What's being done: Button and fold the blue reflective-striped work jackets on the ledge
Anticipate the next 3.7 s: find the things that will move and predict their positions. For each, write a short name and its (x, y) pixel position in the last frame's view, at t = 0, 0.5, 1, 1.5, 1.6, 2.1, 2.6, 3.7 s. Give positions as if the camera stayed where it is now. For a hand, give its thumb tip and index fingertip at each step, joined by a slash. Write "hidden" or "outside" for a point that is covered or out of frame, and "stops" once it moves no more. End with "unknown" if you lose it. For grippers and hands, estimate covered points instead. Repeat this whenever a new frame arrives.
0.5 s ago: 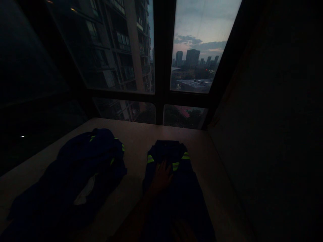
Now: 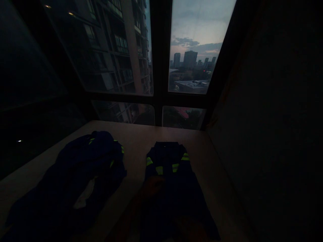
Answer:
blue reflective-striped work jacket: (174, 190) (169, 175) (166, 171) (172, 174) (172, 174) (175, 173) (178, 170) (196, 140)
left hand: (161, 184)/(167, 182) (146, 171)/(146, 170) (147, 172)/(144, 167) (152, 169)/(151, 165) (151, 169)/(149, 164) (154, 173)/(154, 166) (153, 177)/(153, 168) (158, 182)/(156, 171)
right hand: (177, 232)/(171, 222) (170, 148)/(165, 143) (188, 161)/(188, 158) (197, 173)/(196, 171) (198, 172)/(198, 168) (173, 187)/(172, 175) (180, 183)/(179, 171) (186, 164)/(187, 158)

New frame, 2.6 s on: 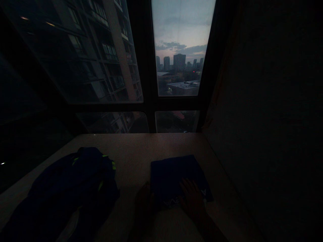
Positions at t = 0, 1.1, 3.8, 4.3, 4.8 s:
blue reflective-striped work jacket: (178, 181) (193, 144) stops
blue reflective-striped work jacket: (81, 182) (81, 182) hidden (150, 209) (154, 208)
left hand: (151, 194)/(150, 183) (157, 198)/(154, 185) unknown
right hand: (181, 197)/(179, 183) (186, 173)/(186, 165) (183, 209)/(183, 195) (184, 210)/(184, 196) (185, 208)/(186, 194)

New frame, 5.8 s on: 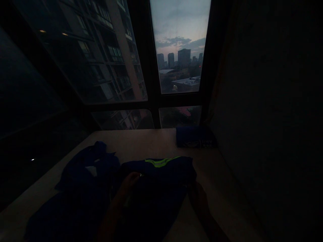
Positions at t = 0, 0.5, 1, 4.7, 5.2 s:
blue reflective-striped work jacket: (155, 192) (155, 194) (156, 198) (154, 171) (156, 173)
left hand: (139, 177)/(140, 176) (138, 181)/(137, 179) (127, 172)/(128, 168) (146, 202)/(144, 190) (137, 212)/(137, 198)

